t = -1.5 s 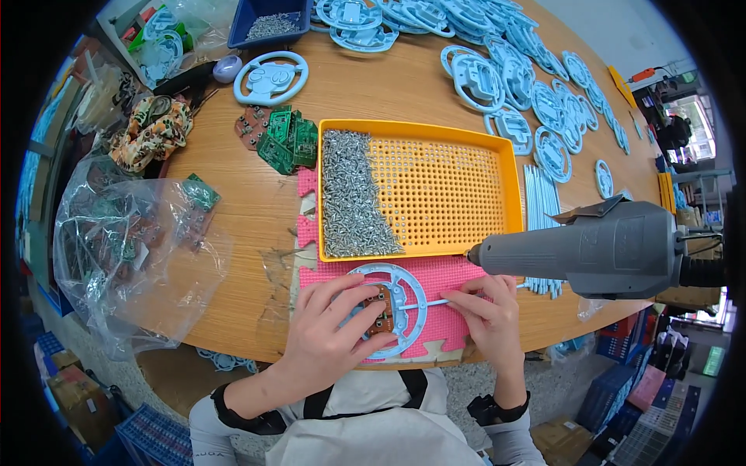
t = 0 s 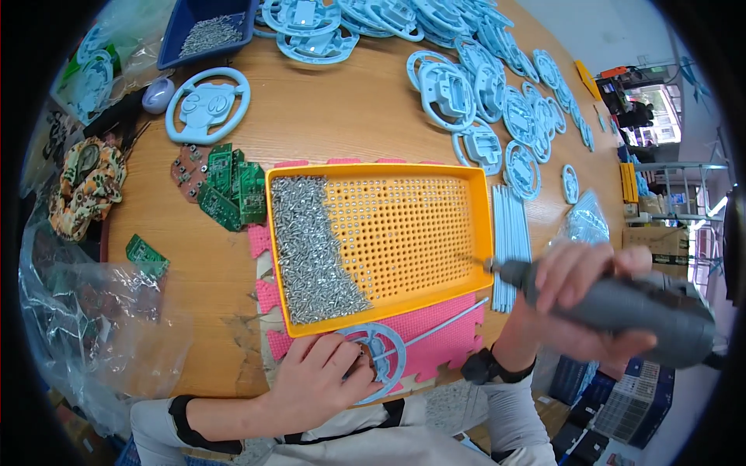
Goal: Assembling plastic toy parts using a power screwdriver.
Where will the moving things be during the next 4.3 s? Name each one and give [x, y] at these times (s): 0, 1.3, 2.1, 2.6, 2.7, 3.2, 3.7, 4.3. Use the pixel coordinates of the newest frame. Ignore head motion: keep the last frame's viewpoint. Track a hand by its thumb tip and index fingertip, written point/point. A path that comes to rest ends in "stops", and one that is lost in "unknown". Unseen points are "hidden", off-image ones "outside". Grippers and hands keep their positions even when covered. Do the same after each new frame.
grey power screwdriver: [606, 305] [563, 399] [481, 435] [479, 435] [509, 433] [592, 233] [585, 226] [492, 461]
left hand: [371, 388]/[364, 364] [374, 387]/[369, 362] [363, 385]/[358, 364] [354, 375]/[353, 366] [353, 380]/[357, 367] [361, 383]/[357, 366] [361, 383]/[357, 367] [367, 380]/[377, 342]
right hand: [644, 360]/[621, 249] [556, 462]/[559, 378] [423, 448]/[442, 430] [434, 449]/[436, 439] [480, 465]/[474, 444] [608, 247]/[566, 182] [597, 233]/[550, 176] outside

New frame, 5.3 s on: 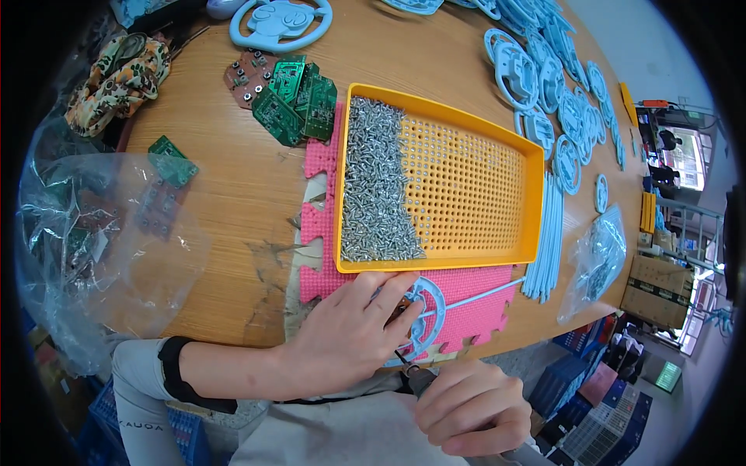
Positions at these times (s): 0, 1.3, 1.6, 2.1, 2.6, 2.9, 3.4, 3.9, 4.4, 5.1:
grey power screwdriver: [495, 440] [633, 219] [644, 249] [535, 441] [514, 440] [499, 443] [557, 424] [639, 219] [631, 214] [554, 398]
left hand: [399, 340]/[412, 307] [383, 346]/[407, 313] [395, 343]/[407, 308] [393, 341]/[412, 307] [396, 341]/[413, 308] [396, 339]/[411, 308] [391, 343]/[410, 312] [388, 347]/[405, 315] [389, 346]/[407, 315] [396, 351]/[408, 326]
right hand: [448, 454]/[459, 442] [643, 227]/[608, 169] [663, 282]/[646, 199] [508, 438]/[512, 423] [472, 439]/[488, 427] [469, 441]/[481, 429] [533, 442]/[541, 433] [653, 231]/[618, 169] [641, 223]/[606, 162] [552, 462]/[539, 376]

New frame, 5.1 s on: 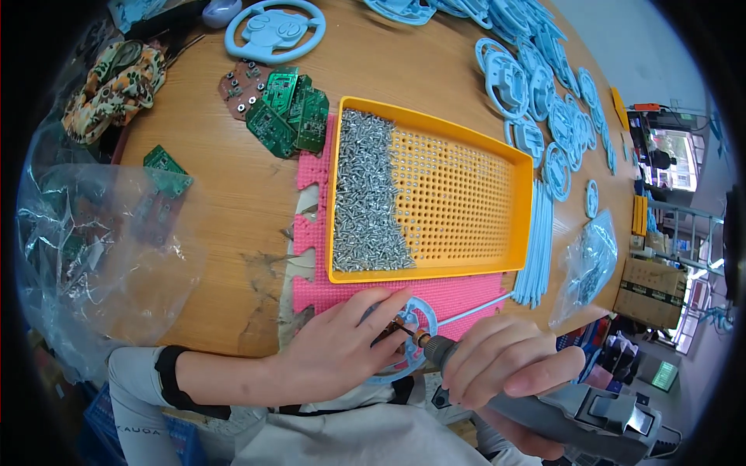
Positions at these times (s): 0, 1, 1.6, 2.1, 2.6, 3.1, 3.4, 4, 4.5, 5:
grey power screwdriver: [542, 402] [558, 428] [602, 319] [609, 313] stops
blue steering wheel half with circuit board: [395, 338] [395, 335] [381, 327] [379, 330] [371, 329] [376, 326] [369, 324] [388, 333] [390, 334] [381, 337]
blue steering wheel cover: [592, 198] [592, 198] [592, 198] [590, 199] [573, 205] [610, 292] [440, 376] [390, 348] [389, 347] [382, 341]
left hand: [388, 358]/[400, 333] [389, 356]/[390, 334] [384, 348]/[401, 324] [380, 344]/[397, 322] [372, 347]/[390, 321] [334, 346]/[315, 294] [339, 349]/[328, 299] [349, 355]/[348, 300] [354, 356]/[356, 302] [366, 347]/[362, 295]
right hand: [543, 464]/[526, 382] outside/[468, 403] [549, 356]/[518, 240] [573, 193]/[586, 195] [560, 210]/[570, 184] [585, 297]/[613, 261] [423, 398]/[441, 351] [387, 366]/[394, 318] [386, 363]/[392, 313] [357, 378]/[351, 298]

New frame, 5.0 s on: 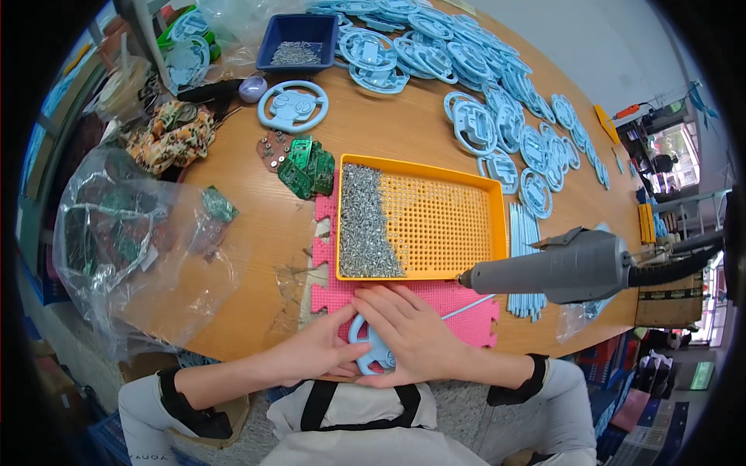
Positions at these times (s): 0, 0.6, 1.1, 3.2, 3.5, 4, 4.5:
grey power screwdriver: [554, 270] [554, 270] [554, 270] [548, 179] [560, 187] [523, 292] [510, 292]
blue steering wheel half with circuit board: [385, 343] [375, 343] [378, 359] [407, 334] [412, 337] stops
blue steering wheel cover: [382, 339] [374, 339] [379, 369] hidden hidden hidden hidden
thin blue plastic rod: [459, 310] [459, 310] [487, 327] [456, 311] [461, 316] [457, 316] [454, 318]
left hand: [370, 348]/[369, 310] [369, 353]/[365, 331] [369, 379]/[386, 333] [410, 362]/[442, 344] [411, 364]/[443, 346] [409, 369]/[440, 352] [408, 366]/[437, 351]
right hand: [363, 377]/[355, 302] [361, 375]/[348, 311] [414, 367]/[410, 348] [564, 210]/[515, 157] [582, 213]/[536, 157] [564, 366]/[522, 280] [533, 373]/[501, 286]

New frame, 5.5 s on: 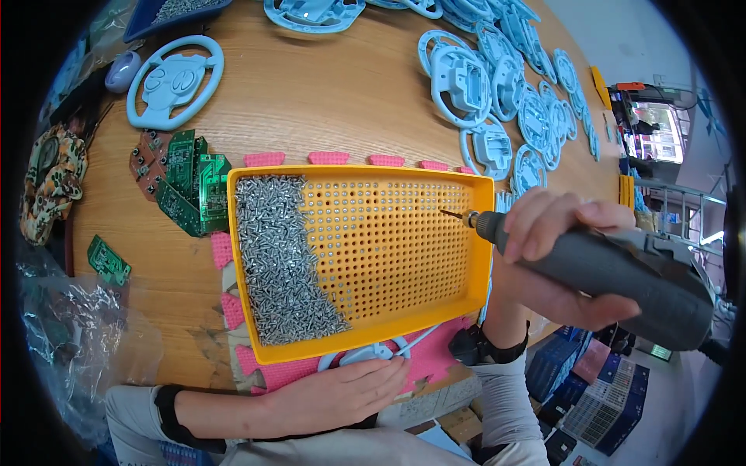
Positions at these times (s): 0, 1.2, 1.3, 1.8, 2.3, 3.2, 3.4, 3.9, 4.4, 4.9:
grey power screwdriver: [600, 270] [511, 453] [503, 453] [482, 454] [489, 450] [591, 251] [595, 261] outside [418, 463] outside
right hand: [623, 349]/[601, 208] outside/[519, 456] outside/[494, 455] [466, 458]/[470, 447] outside [612, 322]/[558, 188] [609, 337]/[567, 188] outside [377, 448]/[389, 449] outside

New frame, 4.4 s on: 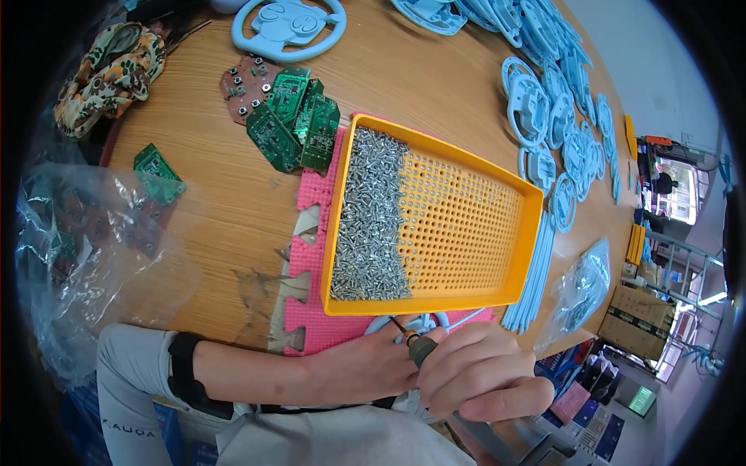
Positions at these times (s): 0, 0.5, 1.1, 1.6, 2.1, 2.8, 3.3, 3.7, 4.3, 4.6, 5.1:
grey power screwdriver: [492, 419] [513, 423] [624, 255] [625, 253] [619, 351] [474, 462] [460, 462] [491, 456] [626, 256] [624, 253] [585, 413]
left hand: [406, 379]/[421, 366] [400, 378]/[426, 367] [395, 378]/[431, 363] [397, 377]/[432, 361] [388, 379]/[443, 344] [370, 379]/[454, 345] [368, 375]/[453, 346] [377, 375]/[449, 345] [389, 381]/[440, 345] [391, 380]/[439, 346] [405, 384]/[428, 355]
right hand: [448, 408]/[467, 405] [482, 465]/[472, 439] [637, 313]/[613, 204] [638, 301]/[603, 197] [638, 412]/[651, 322] [449, 458]/[460, 456] [413, 463]/[418, 457] outside [635, 317]/[607, 201] [642, 284]/[594, 190] [603, 464]/[611, 414]

